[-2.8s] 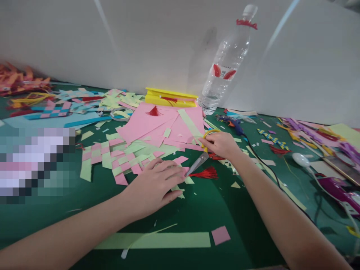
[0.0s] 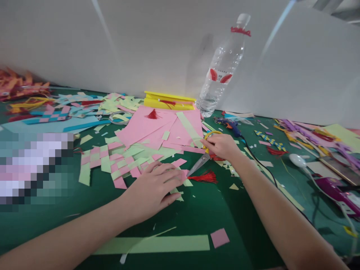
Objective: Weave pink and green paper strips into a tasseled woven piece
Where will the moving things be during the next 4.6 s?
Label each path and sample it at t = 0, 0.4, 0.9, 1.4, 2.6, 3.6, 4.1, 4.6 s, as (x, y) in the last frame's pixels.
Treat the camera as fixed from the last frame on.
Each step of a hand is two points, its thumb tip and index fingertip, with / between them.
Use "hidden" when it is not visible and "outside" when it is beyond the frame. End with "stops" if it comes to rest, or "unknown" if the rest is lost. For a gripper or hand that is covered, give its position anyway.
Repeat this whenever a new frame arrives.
scissors with red and yellow handles: (206, 157) (212, 155) (218, 154) (220, 143) (214, 166) stops
left hand: (181, 193)/(188, 180) (180, 193)/(188, 180) (180, 193)/(187, 182) (177, 187)/(177, 190) (177, 188)/(181, 186) (174, 184)/(182, 179) stops
right hand: (200, 140)/(210, 150) (208, 136)/(219, 147) (223, 143)/(231, 158) (222, 159)/(224, 149) (226, 175)/(216, 161) (223, 172)/(213, 160) stops

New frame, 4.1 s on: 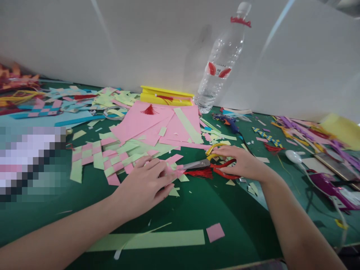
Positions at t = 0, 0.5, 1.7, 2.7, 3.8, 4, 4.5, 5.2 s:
scissors with red and yellow handles: (208, 162) (209, 162) (212, 162) (206, 163) (223, 137) (214, 149) (207, 163) (207, 162)
right hand: (219, 168)/(208, 156) (219, 167)/(210, 155) (220, 169)/(213, 156) (217, 170)/(207, 157) (228, 146)/(228, 134) (222, 159)/(218, 143) (218, 169)/(209, 157) (217, 166)/(209, 155)

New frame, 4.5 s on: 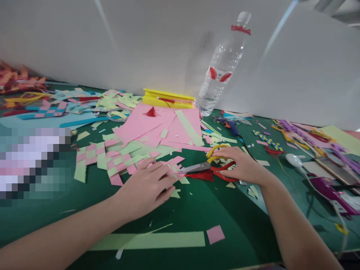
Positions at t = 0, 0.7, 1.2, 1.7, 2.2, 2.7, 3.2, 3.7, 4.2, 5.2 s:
scissors with red and yellow handles: (208, 165) (207, 164) (215, 149) (221, 140) (213, 148) (210, 149) (210, 149) (210, 149) (206, 148) (209, 149)
pink and green woven paper piece with tassel: (127, 159) (127, 159) (128, 159) (128, 160) (131, 160) (140, 162) (141, 160) (142, 158) (139, 161) (140, 161)
left hand: (172, 182)/(180, 180) (172, 184)/(178, 182) (171, 184)/(177, 181) (172, 185)/(177, 182) (165, 192)/(165, 190) (124, 156)/(128, 160) (114, 149)/(121, 151) (115, 150)/(115, 154) (97, 141)/(96, 141) (99, 161)/(100, 142)
right hand: (218, 171)/(210, 159) (218, 168)/(209, 157) (223, 156)/(219, 144) (224, 149)/(226, 141) (219, 158)/(217, 146) (199, 172)/(191, 166) (184, 177)/(180, 171) (193, 169)/(188, 164) (210, 152)/(204, 156) (216, 147)/(216, 138)

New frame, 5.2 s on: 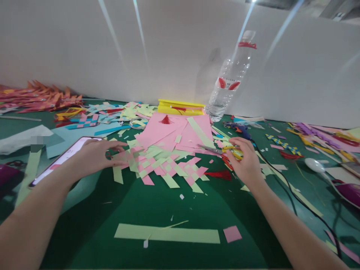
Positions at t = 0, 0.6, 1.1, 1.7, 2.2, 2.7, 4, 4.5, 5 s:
scissors with red and yellow handles: (223, 152) (223, 152) (232, 145) stops
pink and green woven paper piece with tassel: (159, 164) (156, 162) (159, 158) (160, 141) (167, 156) (167, 156) (164, 124) (148, 105) (131, 86)
left hand: (127, 162)/(126, 146) (120, 150)/(121, 139) (114, 140)/(114, 137) (111, 141)/(112, 146) (123, 144)/(126, 143) (133, 153)/(131, 149) (132, 97)/(130, 98) unknown
right hand: (229, 150)/(229, 142) (224, 152)/(226, 141) (196, 168)/(190, 153) (216, 144)/(208, 147) (210, 165)/(205, 163) (200, 172)/(193, 161) (193, 169)/(191, 170) (194, 167)/(193, 170) (194, 167)/(193, 170)

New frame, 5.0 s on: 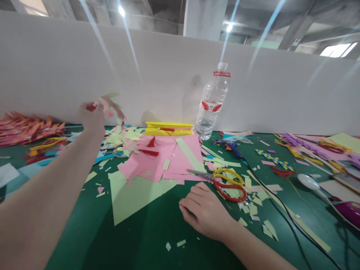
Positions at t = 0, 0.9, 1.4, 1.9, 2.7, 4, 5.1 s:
pink and green woven paper piece with tassel: (116, 114) (133, 140) (135, 140) (133, 139) (126, 137) (111, 139) (111, 139)
long pink paper piece: (142, 160) (142, 160) (142, 160) (142, 160) (142, 160) (151, 154) (153, 173)
left hand: (103, 101)/(97, 100) (134, 125)/(132, 118) (134, 136)/(133, 131) (126, 123)/(121, 121) (129, 138)/(127, 132) (139, 154)/(142, 157) (149, 196)/(150, 192)
right hand: (181, 205)/(181, 208) (182, 204)/(182, 209) (181, 205)/(182, 211) (182, 206)/(182, 212) (181, 205)/(182, 213) (177, 217)/(168, 206) (155, 218)/(163, 185)

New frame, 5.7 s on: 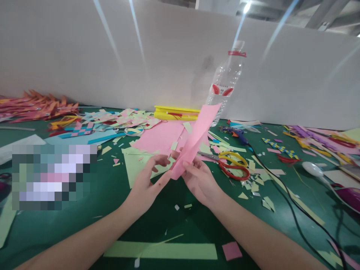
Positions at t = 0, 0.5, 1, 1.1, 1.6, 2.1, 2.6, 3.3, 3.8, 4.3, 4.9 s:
long pink paper piece: (195, 140) (207, 147) (217, 154) (217, 154) (213, 154) (215, 153) (211, 152) (220, 161) (222, 164) (222, 164) (212, 144)
left hand: (170, 170)/(170, 162) (173, 169)/(171, 173) (169, 168)/(166, 180) (169, 169)/(166, 182) (168, 169)/(166, 183) (169, 171)/(169, 182) (170, 171)/(168, 182) (170, 175)/(167, 183) (172, 172)/(169, 181) (174, 163)/(172, 171) (182, 142)/(178, 146)
right hand: (183, 161)/(179, 153) (178, 164)/(176, 167) (178, 163)/(178, 165) (178, 164)/(178, 165) (177, 164)/(177, 167) (176, 166)/(178, 163) (176, 164)/(175, 164) (178, 165)/(177, 167) (179, 161)/(185, 169) (181, 157)/(184, 166) (182, 138)/(182, 140)

